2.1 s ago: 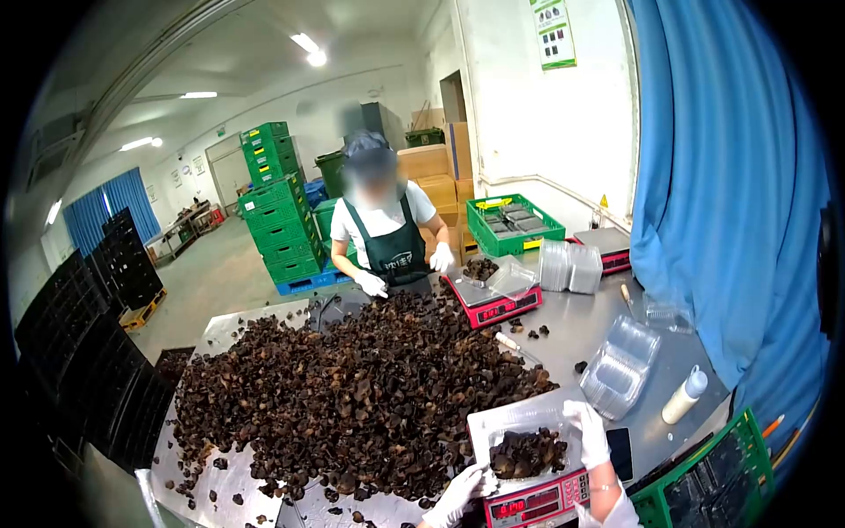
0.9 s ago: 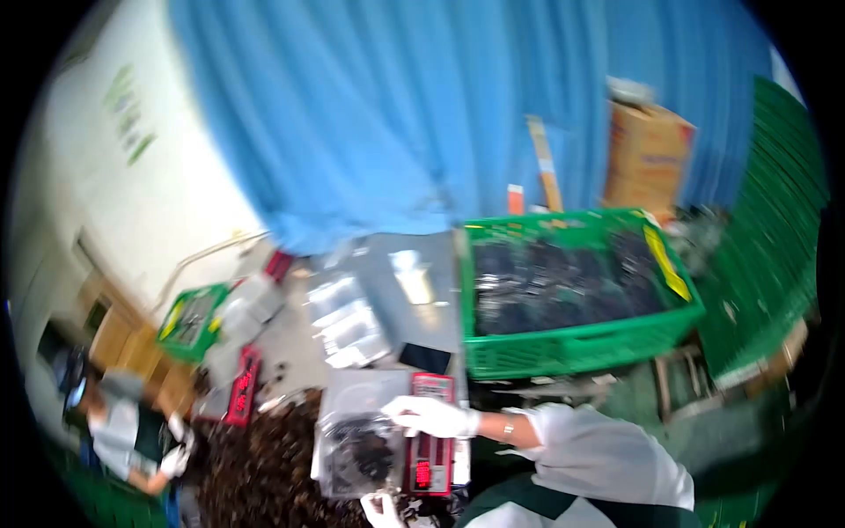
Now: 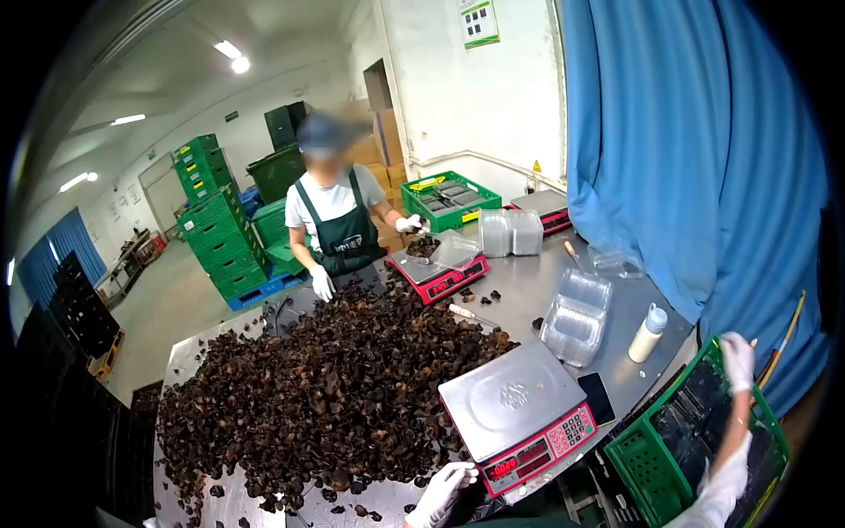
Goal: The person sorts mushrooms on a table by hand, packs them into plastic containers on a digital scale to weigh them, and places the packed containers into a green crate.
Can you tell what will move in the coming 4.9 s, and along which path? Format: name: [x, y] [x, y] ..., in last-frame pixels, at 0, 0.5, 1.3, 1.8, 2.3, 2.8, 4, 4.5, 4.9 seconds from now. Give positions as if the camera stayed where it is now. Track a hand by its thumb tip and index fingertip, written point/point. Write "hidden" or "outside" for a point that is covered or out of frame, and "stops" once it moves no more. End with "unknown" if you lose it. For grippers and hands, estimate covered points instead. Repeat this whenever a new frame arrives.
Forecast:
clear plastic clamshell container: hidden [576, 310] [517, 393] stops
handful of dark mushrooms: hidden hidden hidden [432, 509] [428, 512] [452, 451] [509, 417] stops
left hand: [462, 471]/[472, 467] [396, 518]/[402, 515] [399, 510]/[391, 500] [398, 521]/[392, 515] [384, 514]/[384, 511] [425, 527]/[424, 516] outside/[348, 523] [384, 525]/[381, 514] [384, 517]/[375, 503]
right hand: [725, 343]/[725, 339] [573, 341]/[578, 340] [532, 438]/[537, 422] [457, 499]/[447, 488] [425, 508]/[418, 504] [446, 436]/[442, 434] [410, 501]/[394, 489] [425, 494]/[415, 489] [398, 500]/[391, 474]

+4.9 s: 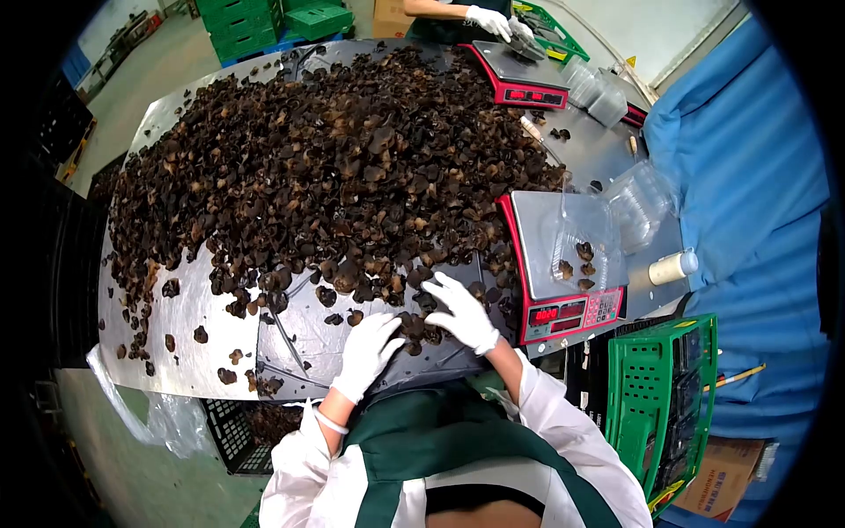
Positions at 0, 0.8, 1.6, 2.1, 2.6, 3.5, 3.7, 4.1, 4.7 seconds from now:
handful of dark mushrooms: [419, 327] [454, 325] [473, 308] [595, 253] [595, 253] [584, 263] stops
left hand: [403, 343]/[397, 320] [402, 331]/[395, 329] [411, 302]/[421, 289] [565, 233]/[569, 232] [584, 245]/[583, 240] [266, 407]/[249, 400] [292, 381]/[282, 373] [375, 358]/[375, 334] [355, 306]/[378, 301]
right hand: [426, 321]/[427, 284] [474, 307]/[472, 305] [499, 292]/[473, 283] [617, 252]/[597, 234] [619, 250]/[612, 233] [535, 309]/[534, 300] [471, 350]/[473, 312] [469, 340]/[465, 326] [452, 297]/[450, 295]

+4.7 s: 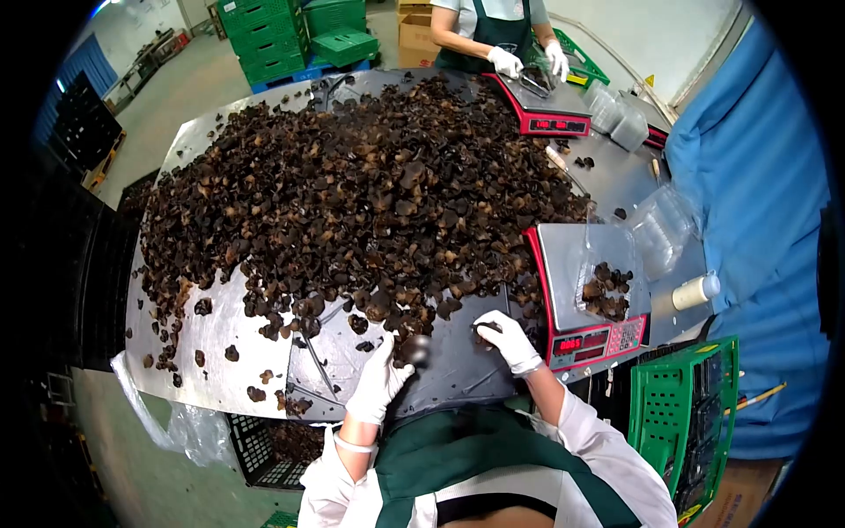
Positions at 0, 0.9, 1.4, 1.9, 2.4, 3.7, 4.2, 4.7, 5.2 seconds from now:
handful of dark mushrooms: hidden hidden hidden hidden [427, 349] [428, 355] [458, 350] [466, 343] [445, 349]
left hand: [386, 335]/[408, 330] [458, 373]/[445, 329] [319, 377]/[308, 365] [337, 359]/[321, 342] [390, 392]/[385, 371] [398, 363]/[392, 344] [375, 356]/[369, 346] [402, 346]/[402, 336] [405, 341]/[406, 328]
right hand: [479, 328]/[477, 325] [434, 359]/[417, 350] [579, 298]/[584, 289] [453, 312]/[451, 281] [442, 390]/[426, 374] [433, 360]/[426, 346] [460, 361]/[459, 330] [466, 333]/[459, 333] [446, 344]/[440, 344]

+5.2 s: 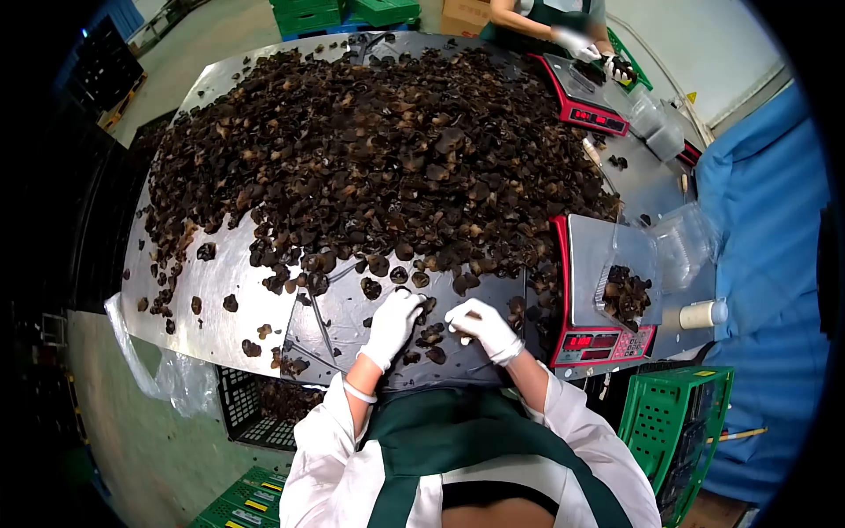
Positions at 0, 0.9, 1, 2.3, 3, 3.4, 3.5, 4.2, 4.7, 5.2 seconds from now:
handful of dark mushrooms: [458, 326] [459, 344] [465, 340] [626, 290] hidden hidden hidden hidden hidden hidden
handful of dark mushrooms: hidden hidden hidden hidden hidden hidden hidden hidden [441, 301] [461, 320]
left hand: [416, 311]/[419, 299] [456, 344]/[456, 331] [462, 344]/[462, 321] [350, 411]/[342, 401] [277, 242]/[268, 238] [309, 246]/[300, 238] [320, 253]/[309, 242] [439, 292]/[435, 281] [399, 352]/[398, 332] [374, 360]/[363, 347]
right hand: [460, 321]/[453, 321] [454, 326]/[440, 312] [454, 323]/[442, 312] [382, 387]/[367, 373] [467, 318]/[466, 312] [465, 317]/[464, 314] [466, 317]/[462, 313] [480, 306]/[470, 306] [455, 309]/[452, 291] [462, 307]/[448, 299]

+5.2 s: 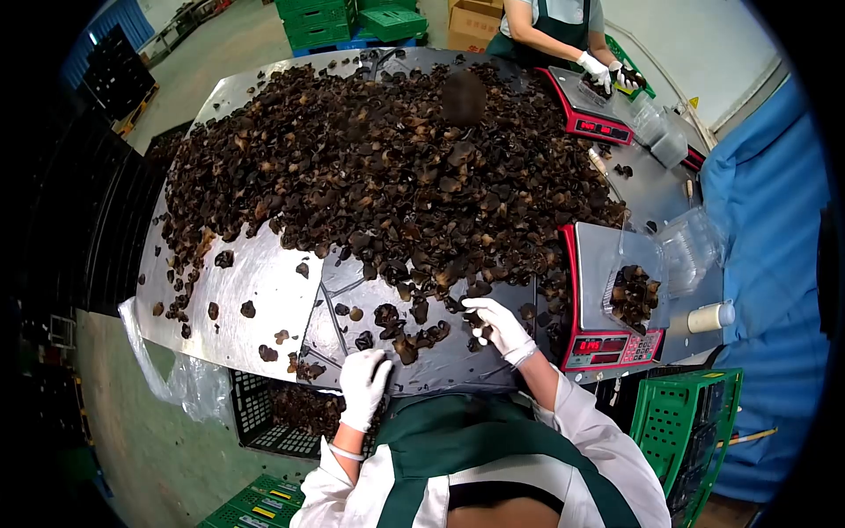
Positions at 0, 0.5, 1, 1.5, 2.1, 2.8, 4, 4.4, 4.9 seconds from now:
clear plastic clamshell container: [634, 286] [634, 286] [634, 286] [634, 286] [634, 290] [623, 290] [743, 400] [739, 399] hidden
handful of dark mushrooms: [474, 326] [462, 334] [450, 342] [630, 316] [642, 303] hidden hidden hidden hidden
left hand: [390, 365]/[379, 351] [386, 343]/[392, 342] [442, 348]/[442, 348] [458, 330]/[458, 329] [491, 321]/[490, 316] [515, 316]/[513, 305] [652, 365]/[656, 351] [625, 361]/[626, 355] [518, 392]/[516, 381]
right hand: [475, 313]/[462, 305] [461, 324]/[455, 324] [455, 348]/[450, 323] [626, 321]/[632, 308] [683, 309]/[685, 299] [675, 280]/[674, 268] [752, 419]/[748, 413] [740, 343]/[741, 339] [675, 273]/[681, 272]

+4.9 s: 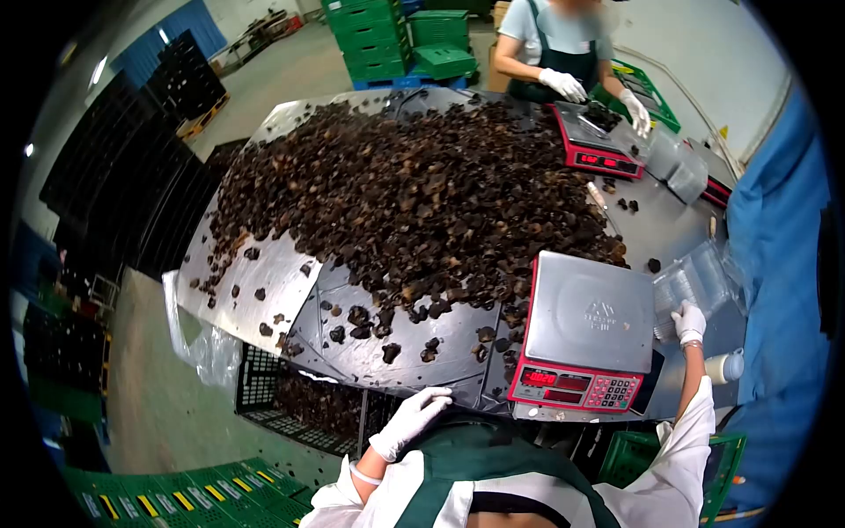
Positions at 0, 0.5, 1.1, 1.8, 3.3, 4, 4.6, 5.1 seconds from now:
clear plastic clamshell container: [687, 288] [608, 316] [594, 315] stops
handful of dark mushrooms: hidden hidden [375, 325] [386, 348] [554, 311] [571, 314] stops
left hand: [445, 403]/[451, 394] [365, 351]/[364, 345] [318, 322]/[315, 324] [357, 332]/[355, 323] [334, 340]/[332, 322] [365, 334]/[370, 326] [352, 273]/[348, 251] [343, 335]/[344, 320]
right hand: [674, 314]/[682, 314] [596, 370]/[608, 362] [376, 318]/[384, 305] [385, 355]/[391, 344] [542, 307]/[551, 299] [363, 298]/[353, 278] [407, 325]/[406, 314] [388, 321]/[386, 312]

